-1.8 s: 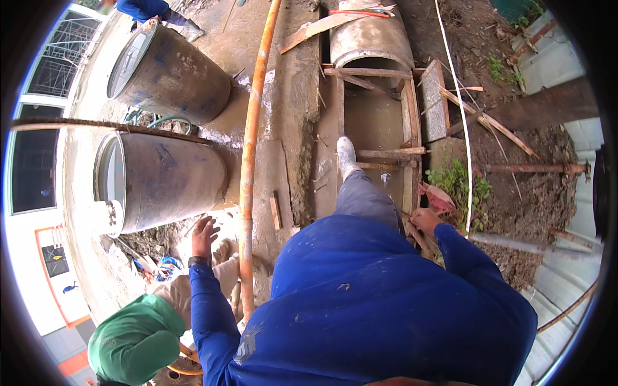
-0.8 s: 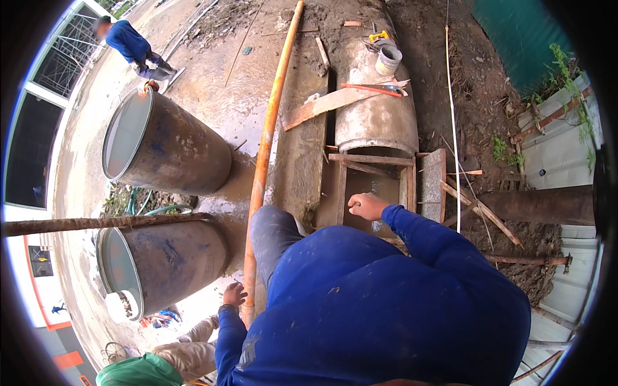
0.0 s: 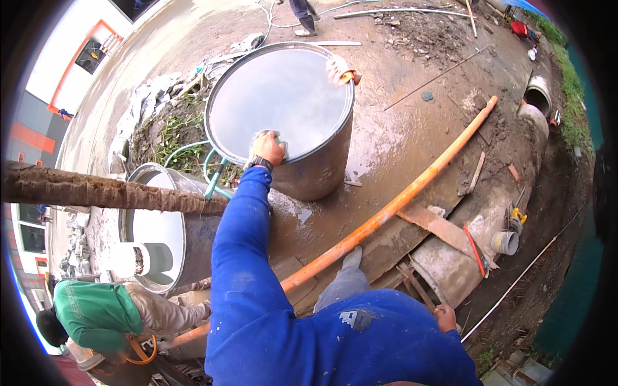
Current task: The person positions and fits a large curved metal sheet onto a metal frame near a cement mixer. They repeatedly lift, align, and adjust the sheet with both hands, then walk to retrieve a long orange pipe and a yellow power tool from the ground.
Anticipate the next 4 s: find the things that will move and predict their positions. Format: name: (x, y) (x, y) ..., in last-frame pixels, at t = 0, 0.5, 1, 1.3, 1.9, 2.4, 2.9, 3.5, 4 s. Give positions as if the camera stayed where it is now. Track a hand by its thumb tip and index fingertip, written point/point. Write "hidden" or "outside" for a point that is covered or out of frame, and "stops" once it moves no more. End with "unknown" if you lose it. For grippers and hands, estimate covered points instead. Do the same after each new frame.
left hand: (281, 143)/(274, 139) (265, 135)/(260, 137) (254, 66)/(249, 73) outside (504, 28)/(498, 33) (479, 88)/(478, 86) (490, 125)/(487, 125) (482, 186)/(480, 185) (481, 146)/(476, 148)
right hand: (437, 310)/(437, 308) (450, 282)/(450, 281) (464, 257)/(462, 260) (499, 245)/(497, 246) (460, 281)/(457, 281) (517, 213)/(513, 217) (516, 211)/(512, 216) (490, 233)/(487, 235) (494, 205)/(491, 208)

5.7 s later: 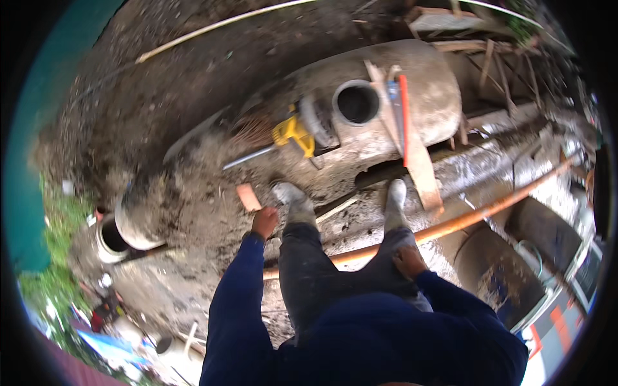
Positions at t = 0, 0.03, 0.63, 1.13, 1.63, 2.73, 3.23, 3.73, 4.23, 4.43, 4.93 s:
claw hammer with metal handle: (251, 156) (251, 156) (251, 156) (255, 164) (331, 199) (395, 197) (394, 194) (390, 192) (432, 238) (465, 246) (519, 280)
small bunch of nails: hidden hidden hidden hidden hidden hidden hidden hidden (382, 234) (418, 239) (492, 268)
left hand: (277, 215)/(278, 216) (276, 213)/(277, 214) (284, 161)/(277, 157) (279, 168)/(274, 166) (324, 211)/(319, 209) (343, 97)/(337, 95) (334, 97)/(329, 96) (326, 139)/(329, 140) (380, 241)/(380, 243) (415, 247)/(414, 243) (492, 270)/(488, 269)
right hand: (394, 258)/(397, 256) (393, 260)/(397, 258) (380, 268)/(382, 266) (378, 264)/(381, 264) (365, 240)/(367, 228) (384, 210)/(384, 216) (381, 208)/(383, 215) (374, 204)/(378, 211) (408, 261)/(401, 252) (445, 266)/(440, 257) (504, 288)/(501, 286)

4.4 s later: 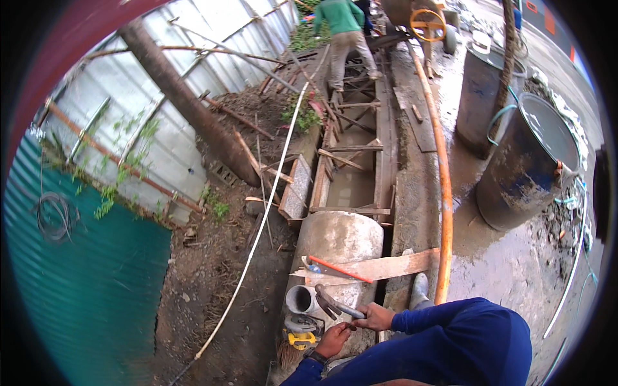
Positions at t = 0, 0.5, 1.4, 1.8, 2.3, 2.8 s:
claw hammer with metal handle: (343, 308) (445, 227) (505, 200) (478, 143) (428, 87) (430, 79)
small bunch of nails: (349, 326) (423, 263) (449, 175) (438, 129) (426, 104) (405, 96)
left hand: (349, 331)/(352, 329) (422, 264)/(425, 266) (447, 173)/(452, 171) (443, 133)/(441, 134) (432, 106)/(432, 107) (403, 94)/(404, 98)
right hand: (352, 324)/(354, 322) (451, 246)/(452, 247) (499, 211)/(500, 216) (481, 152)/(483, 157) (437, 95)/(441, 99) (436, 91)/(438, 93)

